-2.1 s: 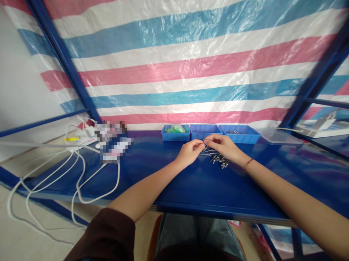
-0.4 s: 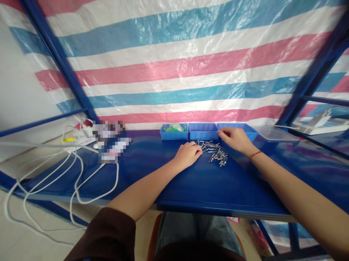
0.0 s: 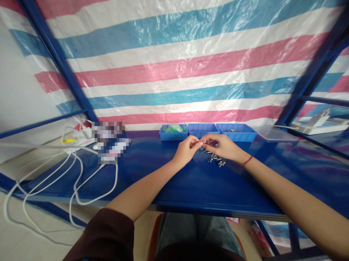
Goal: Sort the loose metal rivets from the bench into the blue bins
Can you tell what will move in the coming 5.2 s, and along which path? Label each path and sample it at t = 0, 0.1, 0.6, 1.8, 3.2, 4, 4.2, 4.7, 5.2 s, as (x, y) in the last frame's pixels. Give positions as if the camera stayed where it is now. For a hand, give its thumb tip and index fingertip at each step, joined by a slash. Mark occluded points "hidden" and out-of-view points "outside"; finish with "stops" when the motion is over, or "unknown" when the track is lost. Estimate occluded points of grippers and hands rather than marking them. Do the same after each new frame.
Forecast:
metal rivet: hidden hidden hidden hidden (200, 142) (198, 139) (201, 134) hidden hidden
left hand: (202, 143)/(200, 144) (202, 142)/(200, 143) (199, 139)/(200, 139) (205, 155)/(206, 156) (200, 144)/(201, 146) (197, 137)/(196, 137) (198, 140)/(198, 140) (201, 153)/(201, 151) (199, 149)/(199, 150)
right hand: (204, 146)/(201, 145) (203, 145)/(201, 146) (197, 146)/(197, 150) (226, 128)/(224, 128) (201, 142)/(200, 143) (200, 142)/(200, 143) (203, 137)/(202, 137) (230, 127)/(227, 124) (207, 143)/(204, 143)

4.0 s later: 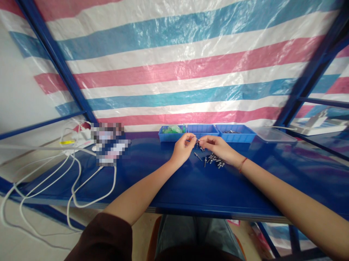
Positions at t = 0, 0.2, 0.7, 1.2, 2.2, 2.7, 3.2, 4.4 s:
metal rivet: hidden hidden hidden (199, 149) (200, 142) (202, 132) (237, 129) hidden
left hand: (196, 139)/(195, 138) (197, 141)/(197, 141) (200, 154)/(200, 152) (198, 150)/(199, 152) (198, 144)/(197, 143) (199, 143)/(198, 143) (208, 162)/(209, 160) (200, 145)/(200, 142)
right hand: (199, 143)/(199, 145) (202, 138)/(201, 138) (229, 128)/(226, 125) (206, 144)/(203, 144) (201, 142)/(200, 142) (205, 137)/(205, 140) (237, 127)/(233, 130) (200, 148)/(203, 154)

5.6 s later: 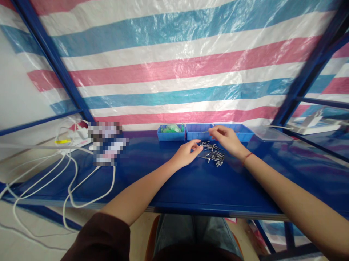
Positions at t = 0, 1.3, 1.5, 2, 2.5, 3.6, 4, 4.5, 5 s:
metal rivet: hidden hidden hidden hidden hidden hidden hidden (205, 153) (199, 143)
left hand: (202, 148)/(203, 142) (199, 141)/(198, 142) (197, 139)/(194, 136) (197, 138)/(196, 138) (199, 141)/(198, 141) (209, 161)/(214, 154) (213, 164)/(217, 162) (202, 154)/(207, 155) (196, 144)/(201, 142)
right hand: (210, 130)/(212, 136) (201, 143)/(200, 145) (199, 142)/(199, 146) (197, 141)/(198, 147) (201, 136)/(202, 138) (222, 128)/(222, 124) (210, 134)/(208, 131) (208, 138)/(205, 138) (202, 144)/(199, 143)

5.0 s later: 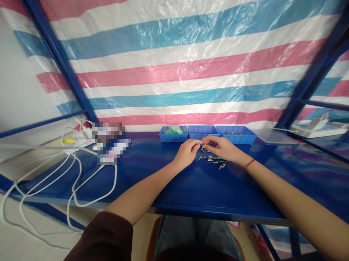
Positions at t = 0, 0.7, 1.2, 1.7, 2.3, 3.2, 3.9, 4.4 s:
left hand: (199, 145)/(203, 144) (202, 146)/(203, 146) (201, 144)/(202, 143) (201, 142)/(199, 143) (208, 160)/(212, 160) (201, 155)/(207, 151) (203, 148)/(202, 145) (199, 144)/(202, 144)
right hand: (204, 146)/(201, 145) (200, 143)/(202, 144) (202, 143)/(200, 142) (201, 143)/(201, 146) (236, 128)/(233, 131) (205, 154)/(203, 150) (202, 147)/(200, 149) (203, 145)/(202, 142)

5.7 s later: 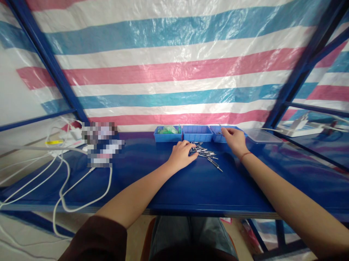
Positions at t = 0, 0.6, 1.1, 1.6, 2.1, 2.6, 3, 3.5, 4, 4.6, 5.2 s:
metal rivet: hidden hidden (197, 142) (198, 142) (213, 130) hidden hidden hidden hidden hidden hidden
left hand: (197, 153)/(196, 148) (190, 146)/(191, 149) (194, 145)/(196, 147) (197, 146)/(197, 145) (194, 149)/(190, 143) (190, 148)/(191, 150) (195, 145)/(196, 145) (198, 146)/(197, 145) (198, 147)/(196, 144) (196, 154)/(195, 154) (195, 145)/(196, 146)
right hand: (220, 128)/(219, 134) (203, 146)/(200, 145) (199, 141)/(199, 142) (201, 143)/(199, 143) (211, 132)/(213, 139) unknown

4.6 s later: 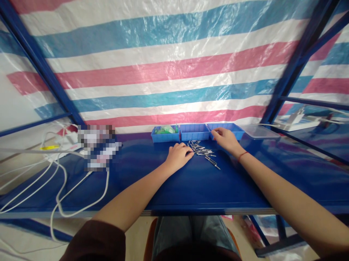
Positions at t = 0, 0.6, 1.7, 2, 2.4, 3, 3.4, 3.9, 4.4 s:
metal rivet: hidden (195, 143) (207, 134) (222, 129) hidden hidden hidden hidden hidden
metal rivet: hidden hidden hidden hidden hidden (192, 144) (195, 142) (196, 138) (221, 126)
left hand: (193, 153)/(193, 153) (192, 144)/(193, 145) (193, 145)/(194, 144) (197, 155)/(197, 155) (197, 155)/(197, 155) (191, 145)/(192, 148) (195, 145)/(195, 143) (193, 143)/(194, 142) (199, 155)/(203, 150)
right hand: (212, 131)/(211, 134) (196, 146)/(194, 148) (200, 140)/(201, 141) (223, 126)/(222, 126) (215, 131)/(214, 126) (197, 147)/(194, 146) (195, 145)/(193, 147) (198, 141)/(197, 138) (220, 127)/(220, 126)

